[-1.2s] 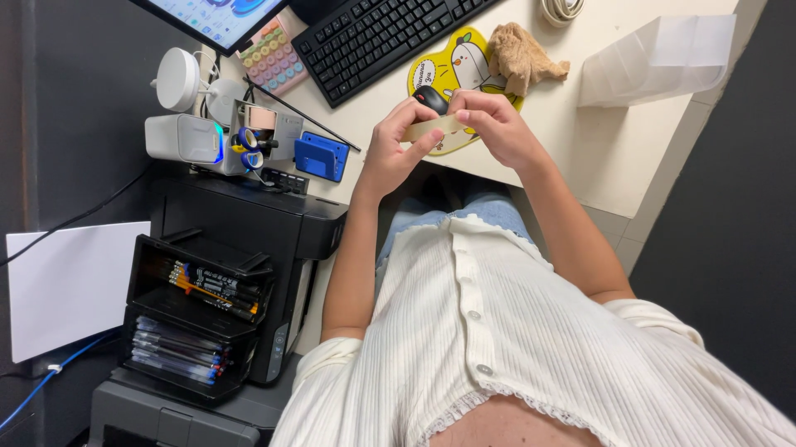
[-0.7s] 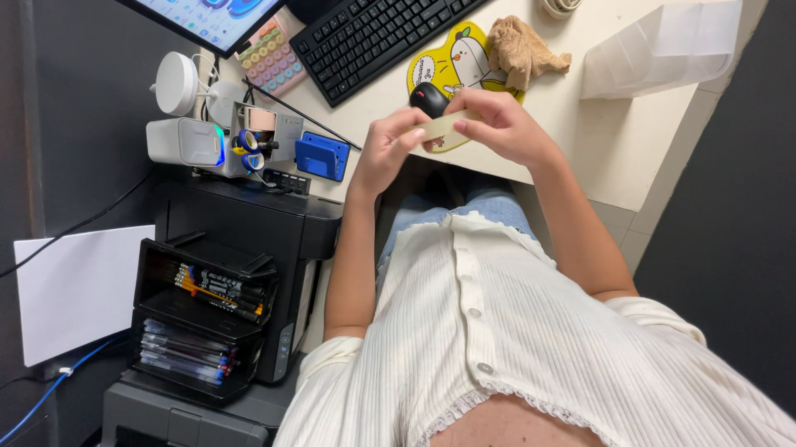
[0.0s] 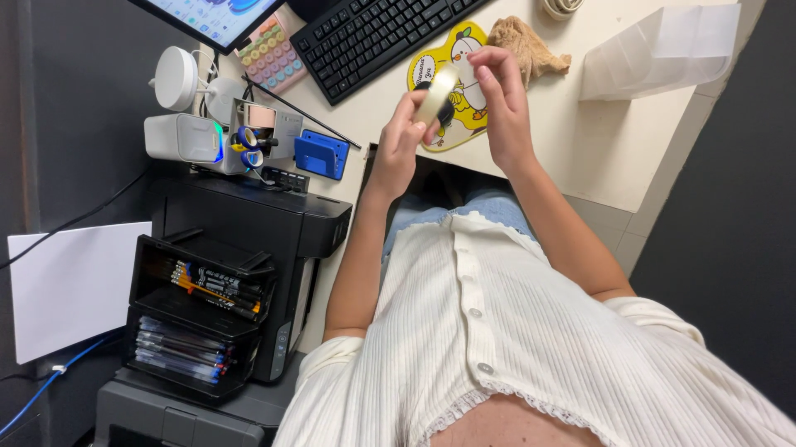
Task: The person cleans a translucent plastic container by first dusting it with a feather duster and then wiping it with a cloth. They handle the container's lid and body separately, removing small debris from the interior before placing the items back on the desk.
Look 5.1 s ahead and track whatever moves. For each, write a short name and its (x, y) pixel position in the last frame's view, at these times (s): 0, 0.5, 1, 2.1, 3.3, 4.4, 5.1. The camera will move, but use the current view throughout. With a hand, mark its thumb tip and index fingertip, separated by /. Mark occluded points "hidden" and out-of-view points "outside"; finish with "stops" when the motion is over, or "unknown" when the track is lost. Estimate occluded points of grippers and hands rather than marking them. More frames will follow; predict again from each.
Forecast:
roll of clear tape with green core: (435, 97) (435, 85) (432, 99) (408, 134) (421, 138) (435, 136) (435, 136)
left hand: (421, 121)/(435, 107) (447, 116)/(441, 94) (468, 125)/(451, 111) (394, 94)/(393, 93) (414, 100)/(410, 99) (432, 100)/(429, 96) (433, 97)/(429, 96)
right hand: (477, 74)/(467, 66) (451, 103)/(425, 85) (470, 102)/(436, 96) (420, 137)/(410, 130) (434, 136)/(429, 135) (446, 128)/(419, 120) (445, 127)/(427, 128)

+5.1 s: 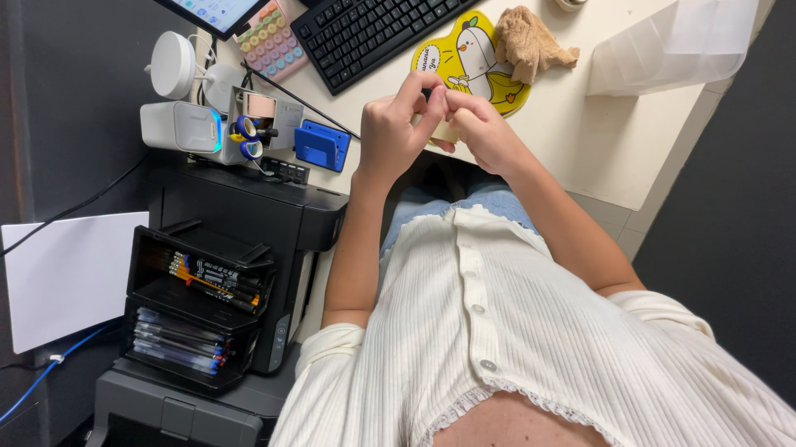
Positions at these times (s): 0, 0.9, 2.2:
roll of clear tape with green core: (442, 129) (472, 127) (446, 112)
left hand: (441, 89)/(437, 88) (466, 136)/(476, 151) (486, 161)/(461, 93)
right hand: (451, 120)/(433, 120) (483, 106)/(473, 98) (497, 139)/(473, 86)

